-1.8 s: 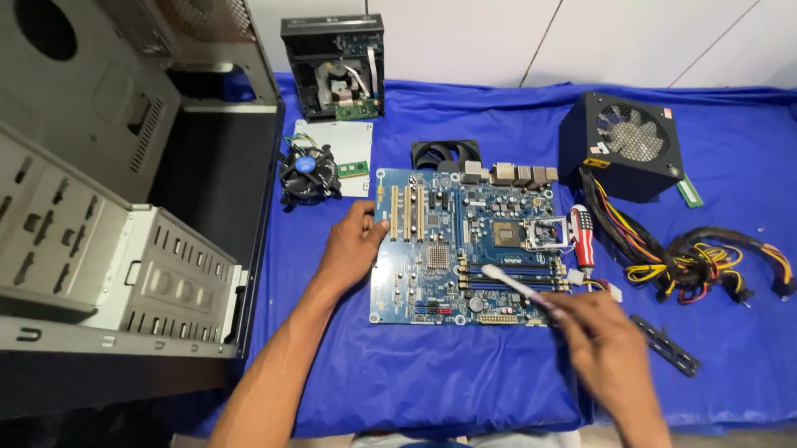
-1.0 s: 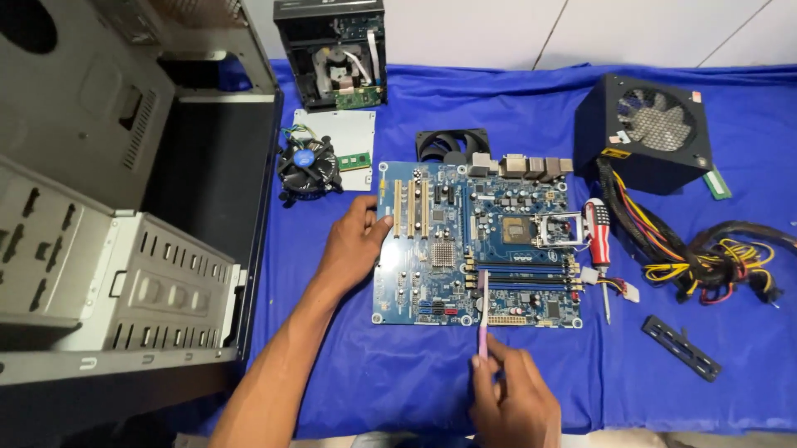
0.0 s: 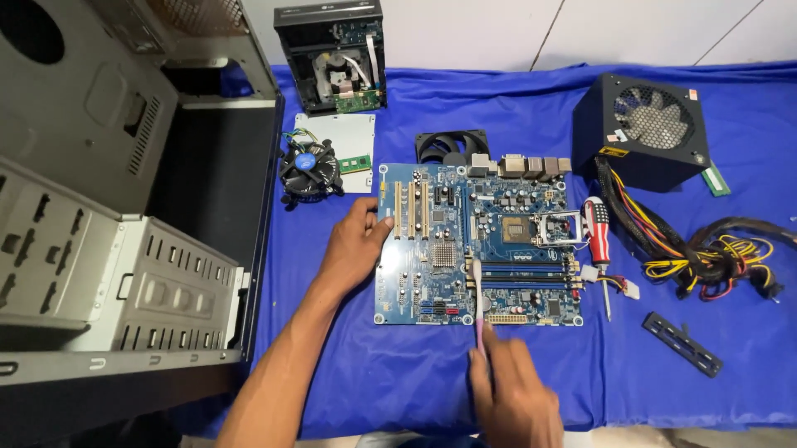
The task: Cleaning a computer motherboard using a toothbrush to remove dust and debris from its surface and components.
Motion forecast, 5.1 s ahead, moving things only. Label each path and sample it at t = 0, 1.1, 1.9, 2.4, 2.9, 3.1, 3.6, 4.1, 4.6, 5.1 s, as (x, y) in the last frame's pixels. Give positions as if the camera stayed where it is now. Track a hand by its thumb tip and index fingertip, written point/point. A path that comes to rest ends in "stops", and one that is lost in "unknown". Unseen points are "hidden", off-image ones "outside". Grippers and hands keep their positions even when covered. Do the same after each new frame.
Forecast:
pink and white toothbrush: (479, 319) (516, 269) (522, 195) (512, 207) (514, 232) (472, 212) (463, 205) (454, 226) (445, 208) (445, 191)
right hand: (474, 354)/(482, 321) (548, 300)/(526, 266) (538, 207)/(533, 199) (533, 211)/(523, 206) (540, 228)/(527, 226) (498, 222)/(481, 215) (491, 212)/(472, 205) (485, 228)/(470, 224) (476, 218)/(455, 211) (480, 206)/(453, 192)

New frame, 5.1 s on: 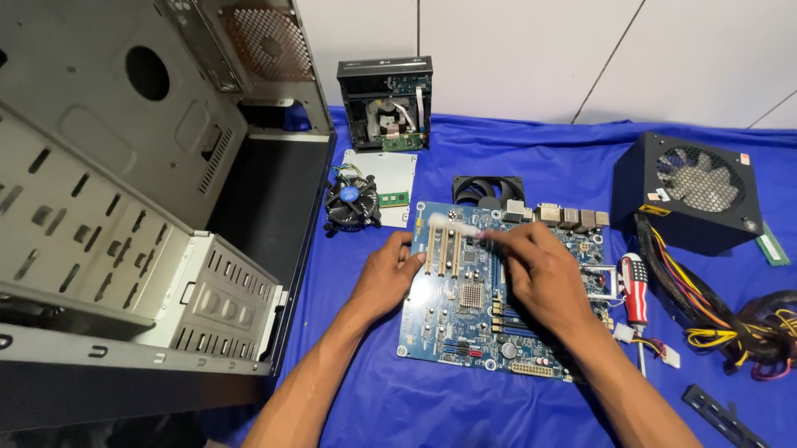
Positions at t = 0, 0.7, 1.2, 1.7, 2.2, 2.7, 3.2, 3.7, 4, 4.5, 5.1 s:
pink and white toothbrush: (477, 233) (469, 236) (474, 245) (489, 253) (498, 256) (494, 273) (483, 285) (493, 248) (494, 244) (504, 245) (490, 271)
right hand: (510, 250)/(485, 234) (502, 257)/(475, 239) (512, 265)/(484, 249) (526, 266)/(502, 257) (530, 268)/(507, 260) (525, 278)/(508, 274) (509, 282)/(496, 278) (522, 261)/(508, 253) (526, 259)/(510, 247) (534, 257)/(523, 248) (517, 273)/(506, 267)

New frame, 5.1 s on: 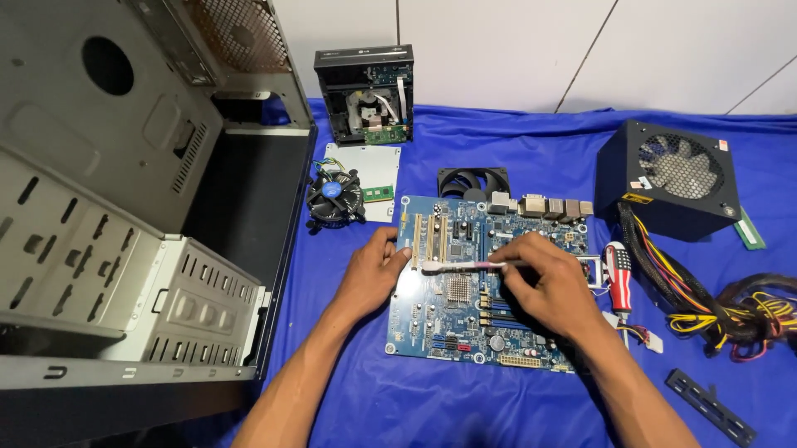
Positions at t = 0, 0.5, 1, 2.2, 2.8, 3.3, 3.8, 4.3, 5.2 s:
pink and white toothbrush: (477, 265) (493, 232) (490, 221) (505, 237) (486, 309) (501, 276) (465, 237) (483, 262) (458, 265)
left hand: (406, 253)/(403, 241) (405, 253)/(403, 241) (404, 253)/(403, 240) (405, 253)/(404, 240) (407, 248)/(403, 238) (410, 245)/(409, 234) (459, 248)/(464, 239) (474, 266)/(469, 261) (451, 268)/(449, 263)
right hand: (504, 266)/(493, 260) (522, 247)/(511, 237) (513, 239)/(504, 225) (522, 260)/(521, 254) (489, 342)/(494, 336) (503, 324)/(518, 323) (651, 188)/(657, 181) (639, 189)/(646, 178) (631, 203)/(647, 178)

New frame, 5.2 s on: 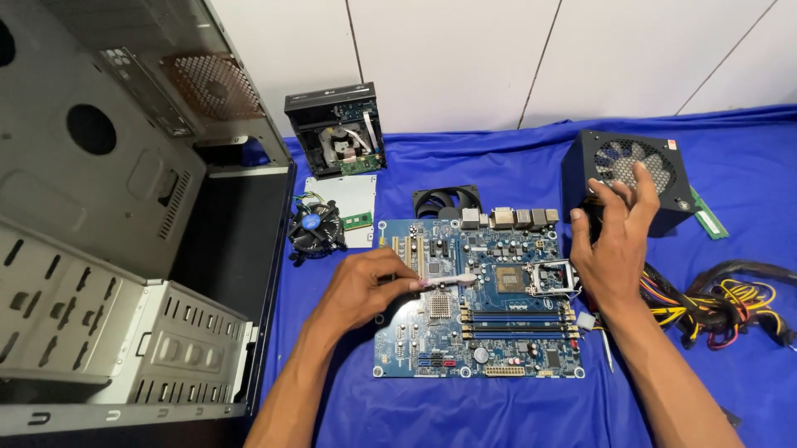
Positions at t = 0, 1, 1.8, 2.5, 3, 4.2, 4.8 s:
pink and white toothbrush: (427, 283) (385, 299) (391, 305) (391, 311) (397, 314) (396, 325) (402, 310)
left hand: (420, 286)/(420, 282) (377, 301)/(377, 296) (384, 307)/(382, 301) (379, 321)/(379, 309) (386, 319)/(386, 309) (390, 330)/(389, 319) (390, 318)/(393, 305)

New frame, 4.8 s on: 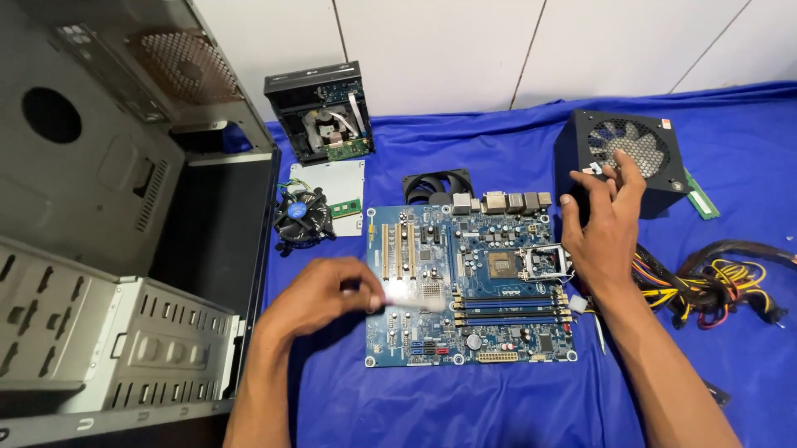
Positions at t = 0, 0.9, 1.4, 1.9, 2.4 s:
pink and white toothbrush: (392, 300) (380, 289) (382, 297) (399, 251) (508, 217)
left hand: (380, 308)/(383, 296) (370, 297)/(371, 286) (373, 302)/(374, 293) (402, 259)/(410, 252) (378, 240)/(370, 207)
right hand: (566, 194)/(577, 175) (565, 196)/(576, 176) (565, 196)/(576, 176) (547, 227)/(542, 213) (537, 232)/(537, 220)

